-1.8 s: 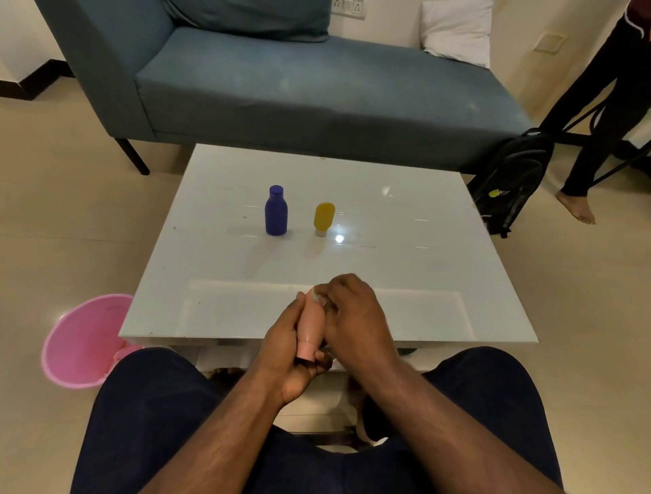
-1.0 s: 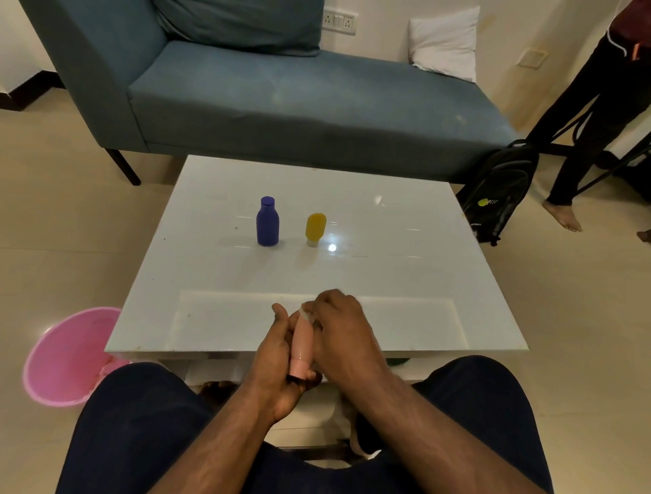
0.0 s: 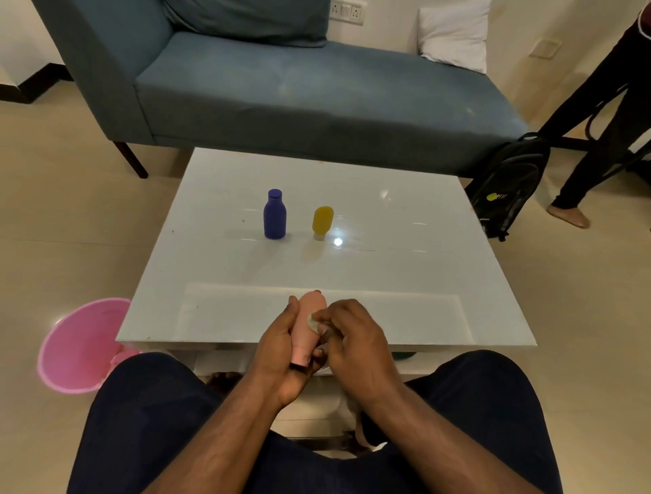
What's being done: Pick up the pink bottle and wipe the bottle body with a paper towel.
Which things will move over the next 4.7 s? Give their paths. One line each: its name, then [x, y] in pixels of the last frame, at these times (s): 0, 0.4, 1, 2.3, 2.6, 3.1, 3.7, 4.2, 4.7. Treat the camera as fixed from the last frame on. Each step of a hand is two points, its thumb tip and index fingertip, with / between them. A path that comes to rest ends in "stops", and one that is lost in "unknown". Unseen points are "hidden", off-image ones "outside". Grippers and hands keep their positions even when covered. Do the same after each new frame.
pink bottle: [305, 328] [301, 323] [305, 330] [311, 334] [308, 336] [308, 334] [302, 340] [310, 338] [305, 342]
white paper towel: [313, 323] [301, 334] [310, 315] [319, 302] [312, 305] [318, 304] [296, 332] [315, 307] [305, 314]
left hand: [301, 299]/[325, 313] [295, 298]/[322, 307] [299, 301]/[318, 296] [303, 299]/[328, 303] [301, 298]/[327, 308] [294, 296]/[325, 307] [280, 296]/[322, 305] [276, 297]/[319, 310] [268, 295]/[316, 303]
right hand: [327, 326]/[315, 318] [313, 344]/[299, 330] [319, 319]/[309, 305] [321, 306]/[316, 291] [321, 311]/[310, 298] [321, 313]/[315, 297] [307, 341]/[297, 320] [320, 316]/[311, 297] [306, 335]/[298, 319]

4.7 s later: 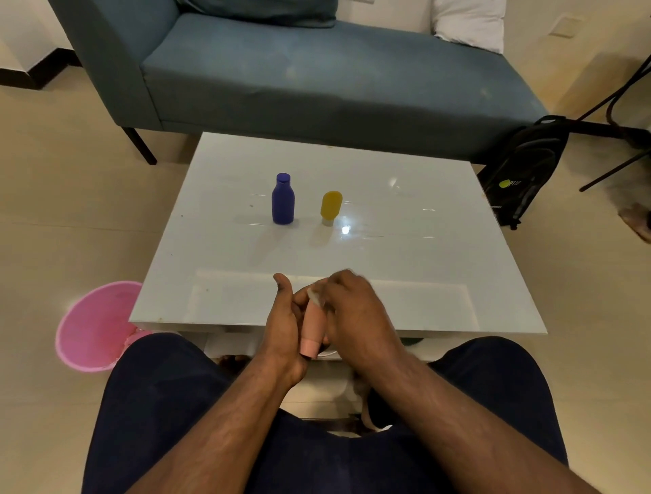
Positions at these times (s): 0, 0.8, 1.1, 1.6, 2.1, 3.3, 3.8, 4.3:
pink bottle: [313, 324] [310, 307] [310, 305] [303, 305] [301, 302] [307, 292] [308, 288] [297, 289]
white paper towel: [314, 296] [300, 335] [303, 327] [308, 318] [303, 320] [316, 301] [327, 288] [316, 294]
left hand: [277, 277]/[325, 286] [285, 277]/[321, 279] [302, 282]/[322, 280] [290, 282]/[317, 280] [290, 278]/[319, 278] [303, 290]/[314, 286] [301, 289]/[309, 280] [309, 288]/[288, 276]
right hand: [314, 317]/[307, 302] [318, 349]/[298, 333] [315, 341]/[297, 325] [323, 316]/[308, 305] [317, 321]/[300, 308] [330, 306]/[320, 296] [337, 290]/[330, 283] [322, 318]/[315, 300]

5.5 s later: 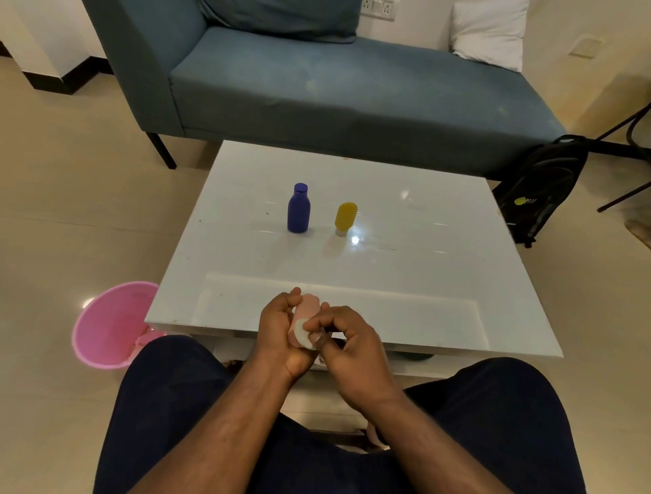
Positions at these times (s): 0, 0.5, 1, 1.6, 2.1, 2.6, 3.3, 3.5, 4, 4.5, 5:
pink bottle: [305, 312] [313, 308] [316, 306] [318, 315] [331, 317] [337, 296] [335, 303] [334, 305] [330, 302] [331, 293] [332, 293]
white paper towel: [302, 332] [307, 331] [313, 324] [331, 291] [341, 285] [354, 278] [327, 303] [348, 283] [339, 293] [322, 317] [324, 320]
left hand: [307, 298]/[311, 290] [306, 302]/[323, 284] [317, 288]/[333, 288] [324, 286]/[339, 285] [328, 290]/[338, 287] [346, 307]/[342, 275] [345, 314]/[349, 301] [347, 305]/[349, 293] [309, 283]/[342, 295] [314, 294]/[342, 303] [324, 293]/[342, 294]
right hand: [315, 336]/[306, 330] [319, 329]/[308, 322] [323, 326]/[312, 318] [345, 291]/[333, 285] [352, 287]/[341, 280] [365, 275]/[357, 268] [336, 313]/[328, 300] [362, 292]/[351, 274] [353, 300]/[340, 286] [331, 321]/[321, 311] [332, 319]/[321, 311]

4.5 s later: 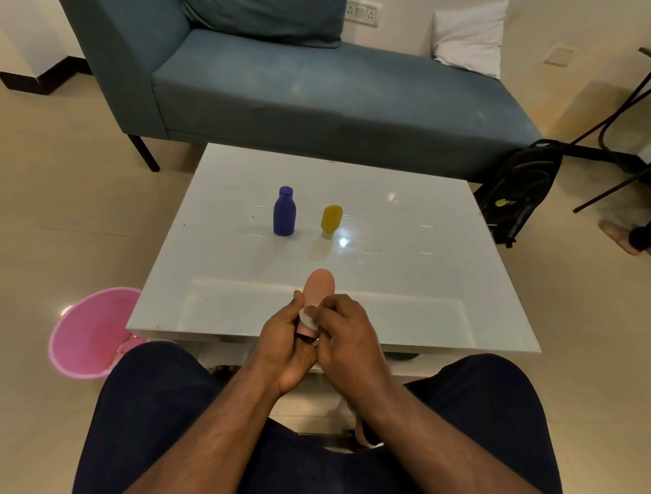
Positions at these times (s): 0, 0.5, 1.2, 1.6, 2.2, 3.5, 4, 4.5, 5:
pink bottle: [316, 295] [317, 296] [312, 308] [321, 313] [317, 323] [313, 315] [304, 320] [300, 314] [294, 315]
white paper towel: [307, 319] [308, 322] [318, 306] [330, 297] [319, 302] [329, 295] [312, 311] [300, 339] [300, 340]
left hand: [300, 296]/[328, 305] [309, 296]/[327, 296] [309, 302]/[316, 288] [314, 303]/[328, 294] [315, 302]/[334, 295] [302, 290]/[328, 313] [301, 292]/[326, 299] [293, 295]/[310, 291] [291, 291]/[317, 298]
right hand: [316, 323]/[306, 313] [316, 321]/[306, 313] [327, 308]/[317, 298] [337, 298]/[330, 287] [329, 310]/[320, 295] [339, 298]/[330, 288] [324, 320]/[309, 308] [314, 344]/[297, 331] [314, 340]/[300, 330]

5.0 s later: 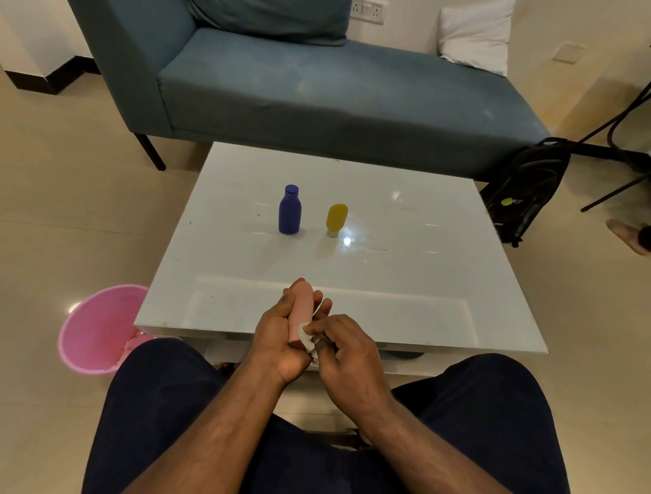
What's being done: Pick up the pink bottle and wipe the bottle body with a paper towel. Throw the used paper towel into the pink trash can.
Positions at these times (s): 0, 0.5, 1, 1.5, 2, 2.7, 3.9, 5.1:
pink bottle: [300, 313] [300, 312] [310, 311] [311, 326] [322, 322] [357, 280] [382, 225] [382, 227]
white paper towel: [306, 337] [311, 340] [305, 324] [306, 320] [329, 297] hidden hidden [307, 263]
left hand: [297, 289]/[322, 295] [301, 285]/[319, 287] [293, 286]/[320, 282] [288, 287]/[325, 285] [323, 299]/[331, 289] [358, 284]/[351, 268] [379, 227]/[380, 217] [291, 250]/[295, 246]
right hand: [320, 338]/[306, 327] [318, 335]/[309, 325] [313, 334]/[301, 322] [310, 328]/[301, 313] [344, 296]/[334, 288] [372, 272]/[369, 269] [389, 224]/[388, 217] [315, 253]/[315, 239]

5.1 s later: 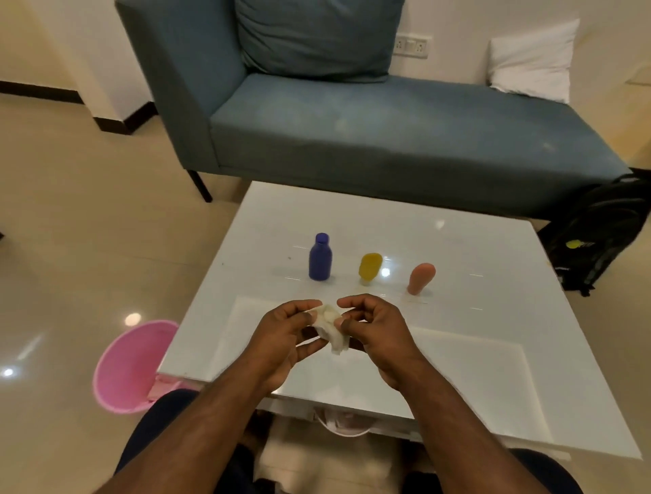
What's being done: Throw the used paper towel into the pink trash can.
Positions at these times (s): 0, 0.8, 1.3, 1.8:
white paper towel: [331, 326] [198, 314] [161, 328] [139, 356]
left hand: [313, 313]/[319, 307] [175, 316]/[182, 304] [140, 338]/[139, 324] [114, 366]/[105, 358]
right hand: [339, 320]/[340, 303] [201, 296]/[194, 287] [161, 310]/[151, 302] [149, 328]/[139, 318]

